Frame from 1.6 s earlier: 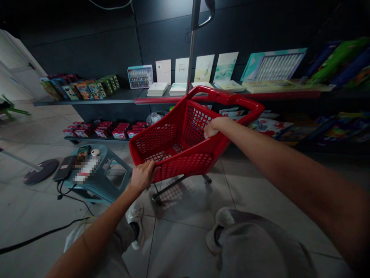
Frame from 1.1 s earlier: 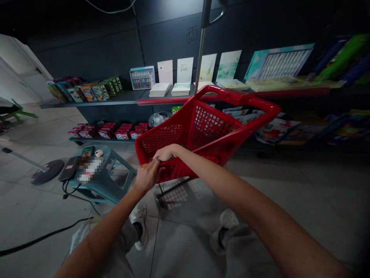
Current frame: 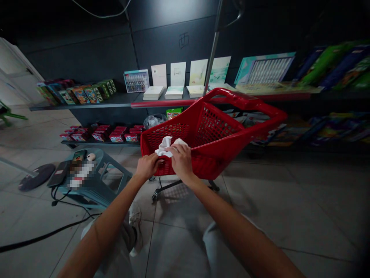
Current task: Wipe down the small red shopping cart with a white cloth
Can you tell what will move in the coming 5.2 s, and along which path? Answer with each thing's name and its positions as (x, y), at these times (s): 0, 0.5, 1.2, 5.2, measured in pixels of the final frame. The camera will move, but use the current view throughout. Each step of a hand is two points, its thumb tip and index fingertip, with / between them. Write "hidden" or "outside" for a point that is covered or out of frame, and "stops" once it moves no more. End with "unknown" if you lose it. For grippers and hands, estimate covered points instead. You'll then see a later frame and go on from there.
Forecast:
white cloth: (169, 146) (199, 136) (228, 144) (215, 151)
left hand: (162, 161)/(159, 160) (165, 157)/(160, 158) (165, 153)/(163, 159) (162, 156)/(161, 152)
right hand: (173, 153)/(166, 149) (205, 145)/(195, 138) (219, 154)/(230, 143) (215, 153)/(219, 146)

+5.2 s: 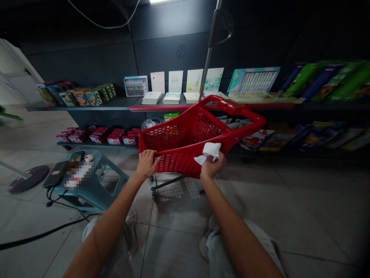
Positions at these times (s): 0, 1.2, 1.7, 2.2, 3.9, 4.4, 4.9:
small red shopping cart: (187, 143) (187, 141) (189, 141) (183, 140) (157, 143) (156, 140) (157, 143)
white cloth: (209, 153) (221, 157) hidden hidden (163, 140) (154, 139) (145, 139)
left hand: (160, 158)/(158, 153) (156, 154)/(153, 151) (155, 153)/(153, 151) (149, 149)/(144, 143) (160, 166)/(141, 148) (151, 162)/(136, 147) (149, 162)/(136, 149)
right hand: (209, 155)/(213, 149) (225, 154)/(229, 152) unknown

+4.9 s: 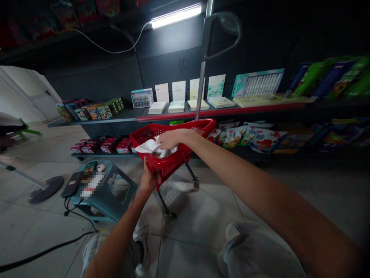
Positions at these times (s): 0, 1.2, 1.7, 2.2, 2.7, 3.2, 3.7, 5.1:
small red shopping cart: (165, 151) hidden hidden (174, 159) (171, 158) (166, 157) (156, 159) (164, 159)
white cloth: (154, 148) (189, 140) (156, 167) (217, 141) (205, 155) (206, 67) (174, 140) (181, 157)
right hand: (162, 150)/(162, 150) (187, 153)/(188, 138) (169, 174)/(156, 167) (227, 147)/(217, 141) (216, 158)/(206, 151) (206, 78)/(197, 68) (178, 143)/(175, 140) (190, 161)/(180, 153)

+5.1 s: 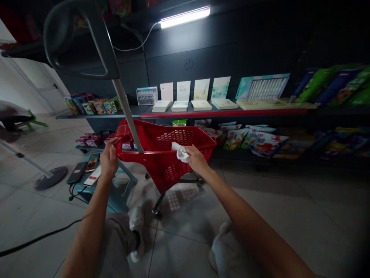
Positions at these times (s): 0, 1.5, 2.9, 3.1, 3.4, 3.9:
small red shopping cart: (165, 153) (180, 143) stops
white cloth: (181, 152) (179, 146) (175, 161) (179, 156) (175, 151) (176, 157)
left hand: (112, 146)/(118, 139) (162, 145)/(163, 141) (166, 148)/(167, 141) (169, 148)/(169, 141) (169, 147)/(170, 142) (166, 147)/(167, 140)
right hand: (190, 157)/(181, 149) (182, 151)/(177, 143) (176, 158)/(179, 156) (175, 154)/(177, 152) (165, 156)/(166, 150) (179, 162)/(174, 158)

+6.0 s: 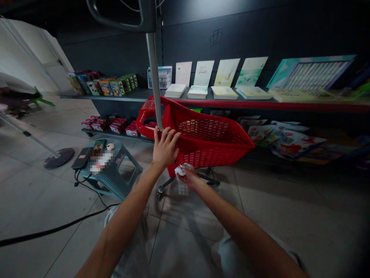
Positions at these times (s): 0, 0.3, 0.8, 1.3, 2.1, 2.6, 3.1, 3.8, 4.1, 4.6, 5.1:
small red shopping cart: (195, 139) (191, 138) (191, 138) (185, 138) (176, 138) (174, 140) (172, 144) (174, 145) (178, 145) (190, 145) (195, 147)
white cloth: (183, 171) (218, 137) (201, 142) (216, 148) (200, 161) (178, 169) (201, 167) (180, 178) (177, 179) (204, 182) (186, 183)
left hand: (177, 147)/(181, 134) (175, 145)/(179, 133) (169, 142)/(173, 131) (159, 141)/(161, 122) (176, 150)/(161, 143) (171, 151)/(156, 146) (161, 150)/(158, 144) (154, 152)/(154, 143) (158, 151)/(158, 141) (168, 149)/(169, 141) (171, 150)/(170, 141)
right hand: (180, 167)/(182, 165) (211, 145)/(215, 137) (209, 151)/(204, 144) (229, 155)/(219, 143) (203, 166)/(202, 156) (182, 174)/(179, 164) (211, 171)/(199, 164) (185, 183)/(181, 171) (181, 185)/(178, 175) (205, 184)/(201, 180) (190, 187)/(188, 183)

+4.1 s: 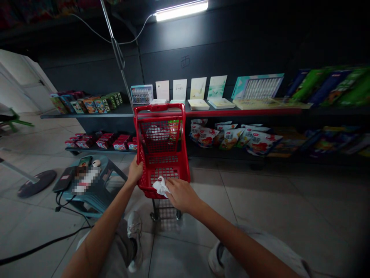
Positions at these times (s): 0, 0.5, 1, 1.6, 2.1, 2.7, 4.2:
small red shopping cart: (162, 154) (172, 154) (177, 155) (177, 161) (177, 166) (179, 172) (180, 172)
white cloth: (161, 187) (185, 186) (170, 189) (181, 193) (186, 204) (160, 135) (179, 157)
left hand: (143, 162)/(143, 153) (152, 160)/(153, 152) (155, 160)/(155, 152) unknown
right hand: (165, 192)/(162, 183) (185, 188)/(183, 185) (172, 192)/(171, 189) (187, 195)/(180, 192) (191, 200)/(189, 203) (162, 140)/(158, 136) (183, 159)/(180, 152)

